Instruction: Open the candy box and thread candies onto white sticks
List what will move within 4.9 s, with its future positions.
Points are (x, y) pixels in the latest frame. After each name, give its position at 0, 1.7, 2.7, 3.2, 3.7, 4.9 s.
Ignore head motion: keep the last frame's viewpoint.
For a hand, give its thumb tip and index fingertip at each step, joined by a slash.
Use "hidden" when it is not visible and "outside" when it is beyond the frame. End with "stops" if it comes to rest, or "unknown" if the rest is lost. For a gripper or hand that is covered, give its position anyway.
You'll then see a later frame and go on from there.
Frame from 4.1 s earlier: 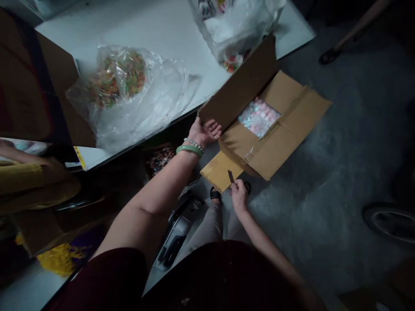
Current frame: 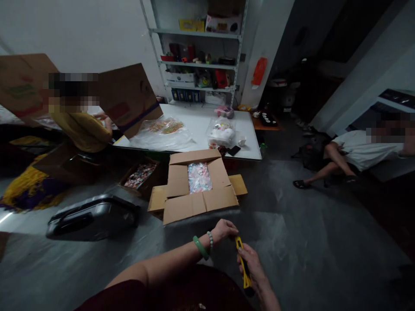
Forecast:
brown cardboard candy box: (198, 183) (207, 170) (196, 177) (201, 177) (196, 176) (196, 176)
yellow utility knife: (243, 263) (251, 152) stops
left hand: (240, 233)/(237, 235) (235, 193)/(233, 202) (190, 200)/(192, 199) unknown
right hand: (237, 245)/(238, 252) (254, 158)/(253, 159) (214, 190)/(212, 194) (214, 187)/(210, 189) (221, 175)/(221, 175) (200, 177)/(199, 178)

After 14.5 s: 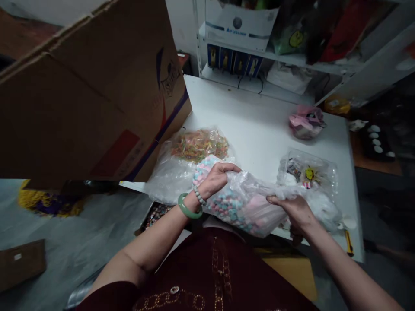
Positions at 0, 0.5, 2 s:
clear bag of pink, blue and white candies: (237, 199) (245, 189) (227, 194)
left hand: (245, 177)/(243, 176) (242, 147)/(239, 151) (186, 166)/(182, 166)

